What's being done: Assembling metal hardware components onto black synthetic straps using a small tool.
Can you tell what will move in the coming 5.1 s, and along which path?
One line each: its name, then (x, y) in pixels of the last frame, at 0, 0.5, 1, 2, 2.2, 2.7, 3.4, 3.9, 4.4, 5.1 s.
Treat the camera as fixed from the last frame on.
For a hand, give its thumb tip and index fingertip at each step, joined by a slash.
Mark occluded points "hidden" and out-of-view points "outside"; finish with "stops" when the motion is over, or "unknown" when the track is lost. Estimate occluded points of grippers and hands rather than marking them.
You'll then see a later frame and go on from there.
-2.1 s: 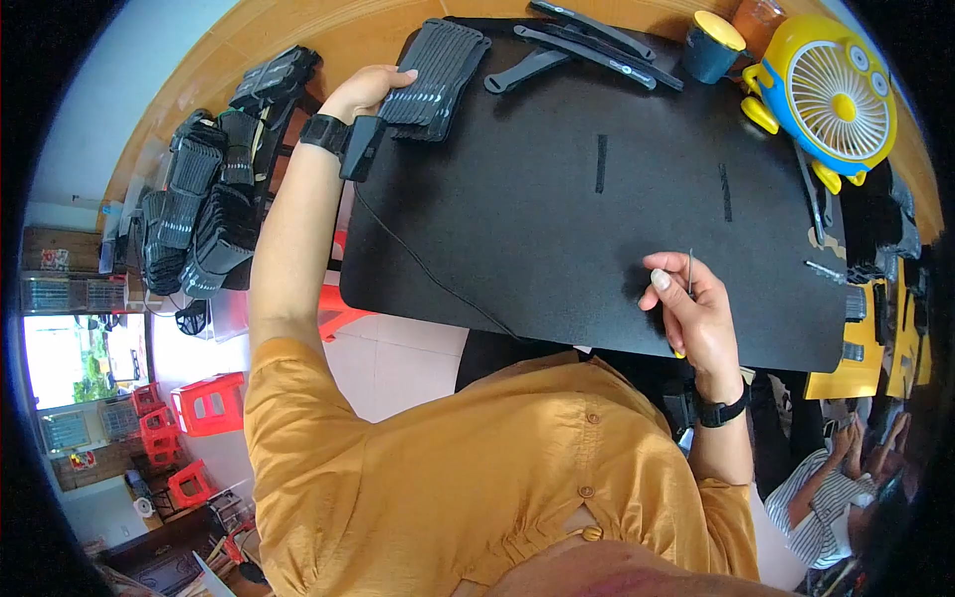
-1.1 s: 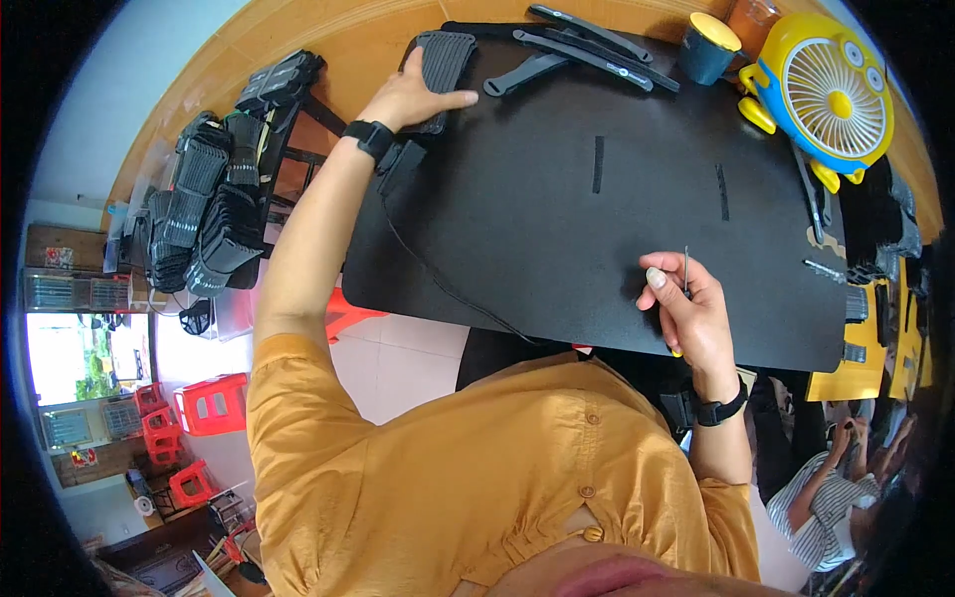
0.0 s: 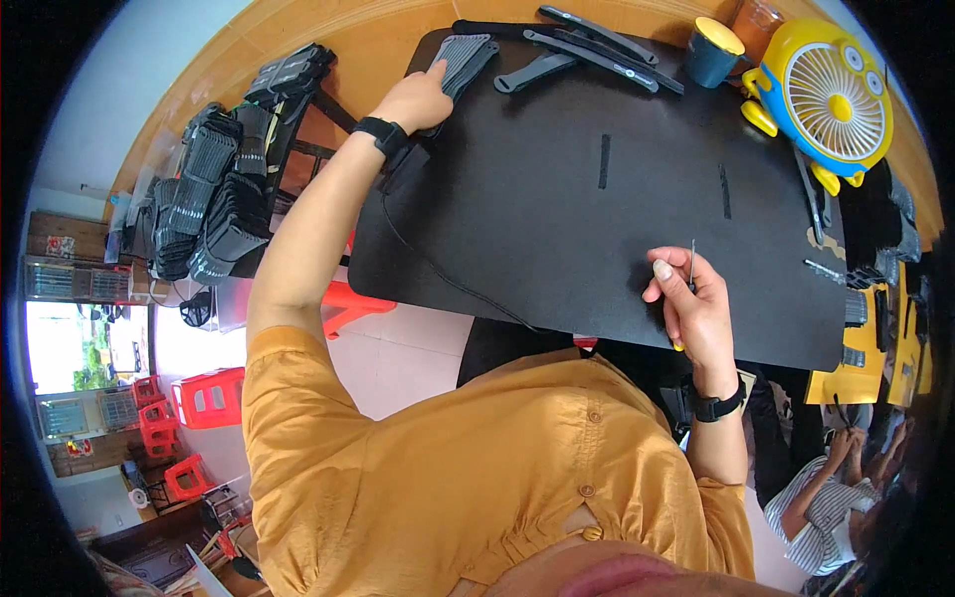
flat stack of overlapping black straps: (455, 73) (452, 69) (451, 73) (457, 94) stops
small yellow-handled screwdriver: (691, 285) (691, 285) (691, 284) (687, 284) (689, 286) (675, 295) (674, 297) (676, 296) (718, 166) hidden
narrow bundle of black straps: (600, 31) (600, 31) (600, 31) (600, 31) (600, 31) (595, 39) (600, 19) (606, 35) (630, 50) (633, 50)
left hand: (445, 98)/(442, 62) (466, 90)/(453, 63) (460, 101)/(432, 69) (481, 51)/(444, 41) (578, 51)/(557, 38) (594, 28)/(597, 24) (590, 25)/(590, 12) (597, 27)/(586, 8) (612, 81)/(584, 50) (628, 76)/(605, 53)
right hand: (661, 265)/(652, 256) (663, 263)/(652, 255) (662, 262)/(653, 253) (661, 261)/(651, 255) (661, 264)/(650, 257) (648, 278)/(637, 271) (646, 278)/(634, 270) (647, 278)/(636, 270) (687, 158)/(687, 156) (659, 66)/(650, 48)

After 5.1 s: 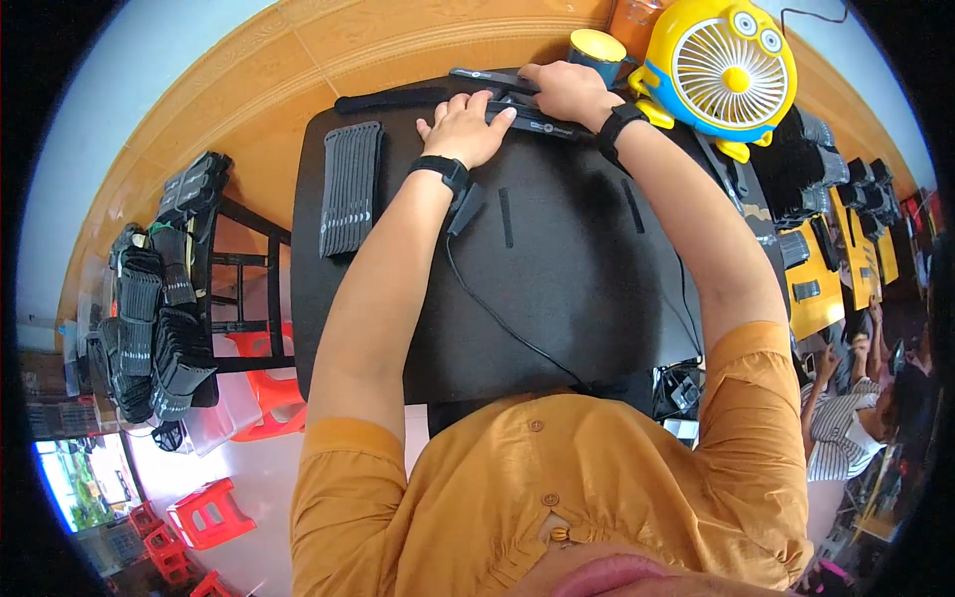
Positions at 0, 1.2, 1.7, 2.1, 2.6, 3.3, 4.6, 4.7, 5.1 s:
flat stack of overlapping black straps: (351, 188) (351, 188) (348, 173) (324, 184) (332, 203) stops
small yellow-handled screwdriver: hidden (735, 194) (707, 334) hidden hidden (617, 313) (551, 342) stops
narrow bundle of black straps: (512, 81) (661, 132) (665, 292) (623, 305) (550, 294) (494, 248) (481, 259) (479, 259) (471, 261)
left hand: (512, 112)/(484, 93) (501, 94)/(481, 62) (382, 207)/(367, 168) (386, 204)/(372, 168) (447, 276)/(515, 261) (490, 301)/(523, 289) (478, 299)/(512, 283) (479, 299)/(512, 283) (479, 299)/(506, 290)
right hand: (541, 90)/(528, 74) (709, 151)/(679, 133) (702, 320)/(677, 295) (660, 335)/(635, 308) (597, 331)/(589, 293) (601, 307)/(604, 282) (551, 345)/(550, 336) stops

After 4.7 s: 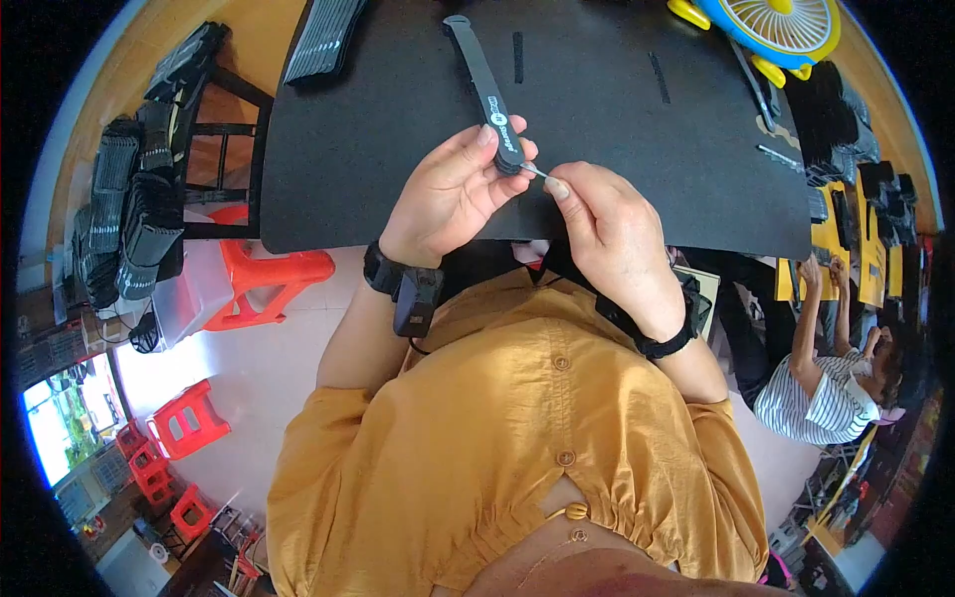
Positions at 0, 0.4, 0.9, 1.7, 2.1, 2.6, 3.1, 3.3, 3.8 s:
small yellow-handled screwdriver: (561, 184) (555, 186) (544, 179) (546, 173) (547, 172) (548, 169) (588, 155) (639, 133) (743, 167)
narrow bundle of black straps: (485, 91) (476, 90) (476, 93) (489, 97) (511, 100) (493, 116) (524, 128) (552, 151) (532, 155)
single black strap with white logo: hidden hidden hidden hidden hidden hidden (533, 147) (582, 130) (682, 132)
left hand: (480, 128)/(519, 121) (479, 127)/(512, 125) (471, 121)/(508, 122) (481, 123)/(516, 141) (519, 151)/(493, 173) (490, 157)/(492, 189) (507, 194)/(499, 217) (511, 205)/(504, 218) (456, 163)/(458, 165)
right hand: (559, 188)/(559, 183) (559, 192)/(553, 181) (546, 179)/(544, 179) (536, 178)/(512, 143) (542, 169)/(522, 141) (532, 172)/(513, 145) (558, 127)/(548, 132) (615, 99)/(590, 111) (762, 135)/(743, 127)

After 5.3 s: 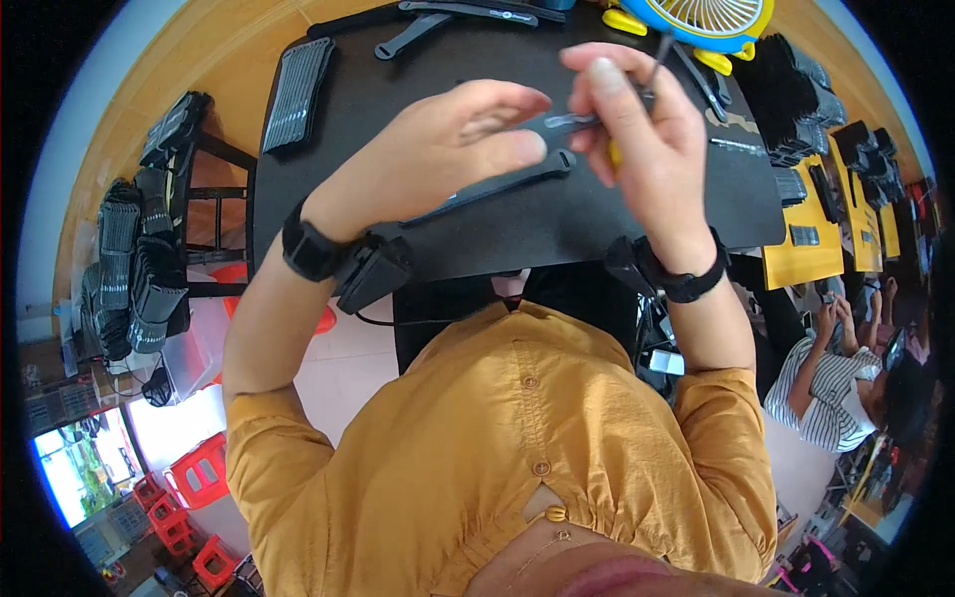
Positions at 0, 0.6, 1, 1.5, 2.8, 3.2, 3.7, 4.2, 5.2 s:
small yellow-handled screwdriver: (642, 101) (638, 96) (636, 82) (629, 84) (660, 131) (564, 168) (538, 174) (499, 223) (499, 219)
narrow bundle of black straps: (489, 185) (489, 185) (489, 185) (489, 185) (499, 181) (543, 143) (420, 133) (409, 141) (405, 144)
single black strap with white logo: (564, 121) (527, 94) (518, 81) stops
left hand: (514, 125)/(523, 103) (455, 107)/(456, 119) (455, 91)/(443, 103) (453, 92)/(436, 105) (448, 221)/(438, 193) (507, 225)/(499, 201) (447, 193)/(473, 189) (428, 184)/(460, 179) (431, 184)/(459, 177)
right hand: (614, 75)/(577, 55) (605, 90)/(604, 99) (600, 85)/(610, 92) (599, 88)/(609, 97) (623, 128)/(622, 139) (528, 160)/(515, 157) (527, 167)/(515, 178) (489, 225)/(486, 221) (492, 219)/(481, 206)

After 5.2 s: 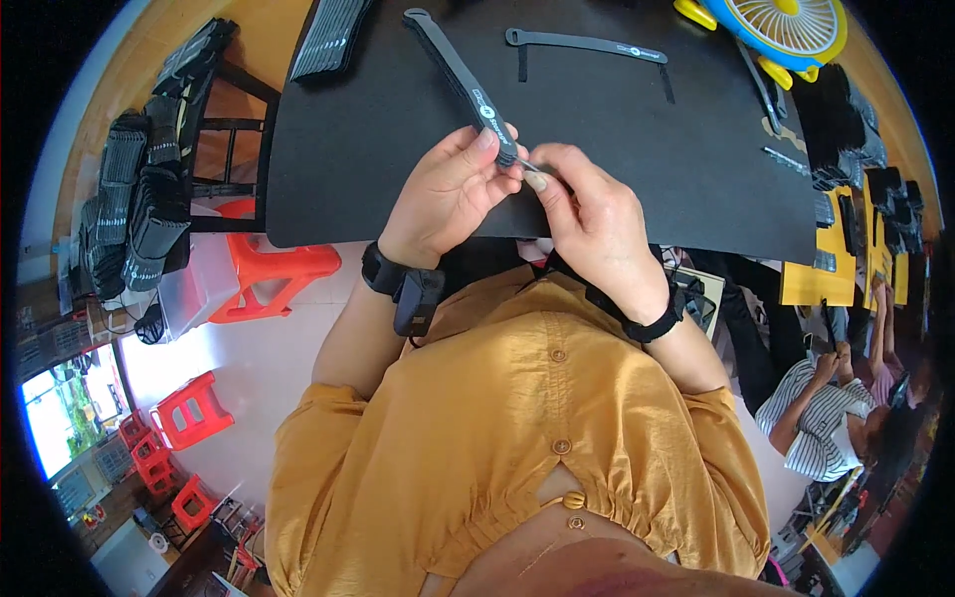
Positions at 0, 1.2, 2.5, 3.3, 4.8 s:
small yellow-handled screwdriver: (551, 182) (532, 182) (534, 202) (530, 215) (709, 146)
narrow bundle of black straps: (464, 84) (449, 103) (456, 102) (440, 127) (527, 161)
left hand: (481, 133)/(512, 130) (485, 179)/(486, 220) (468, 179)/(479, 225) (490, 197)/(487, 242) (463, 214)/(442, 235)
right hand: (543, 181)/(533, 164) (528, 197)/(505, 158) (538, 198)/(520, 178) (522, 199)/(495, 163) (721, 98)/(702, 94)

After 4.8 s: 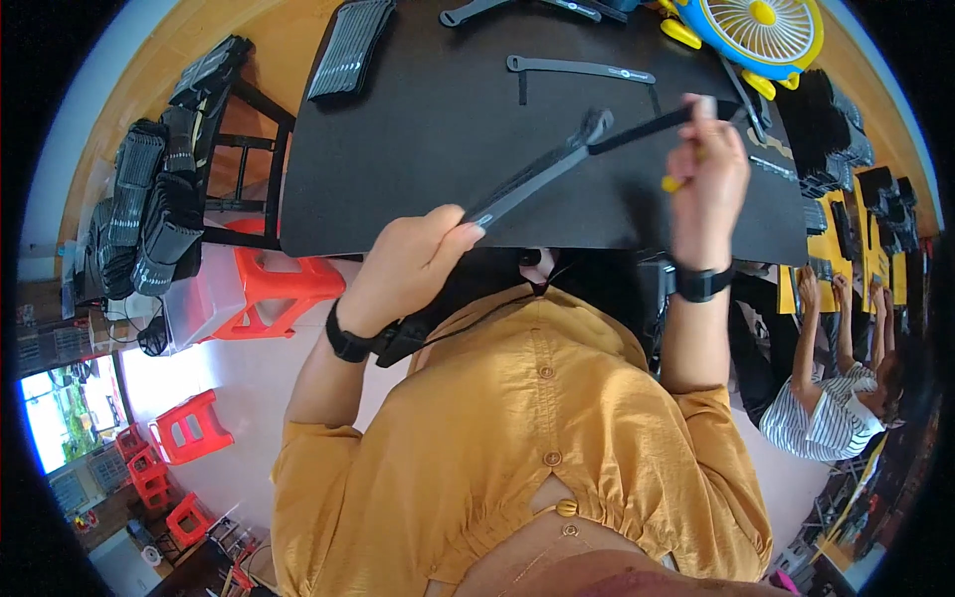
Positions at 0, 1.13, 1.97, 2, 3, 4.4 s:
small yellow-handled screwdriver: (697, 157) (692, 168) (692, 98) (693, 98) (685, 102) (683, 100)
narrow bundle of black straps: (530, 179) (419, 192) stops
single black strap with white logo: (661, 124) (607, 186) (582, 90) stops
left hand: (472, 225)/(452, 247) (535, 211)/(545, 186) (514, 78)/(497, 85) (514, 81)/(496, 86) (504, 88)/(481, 94) (507, 83)/(484, 91)
right hand: (705, 110)/(688, 109) (668, 148)/(648, 150) (660, 95)/(664, 105) stops

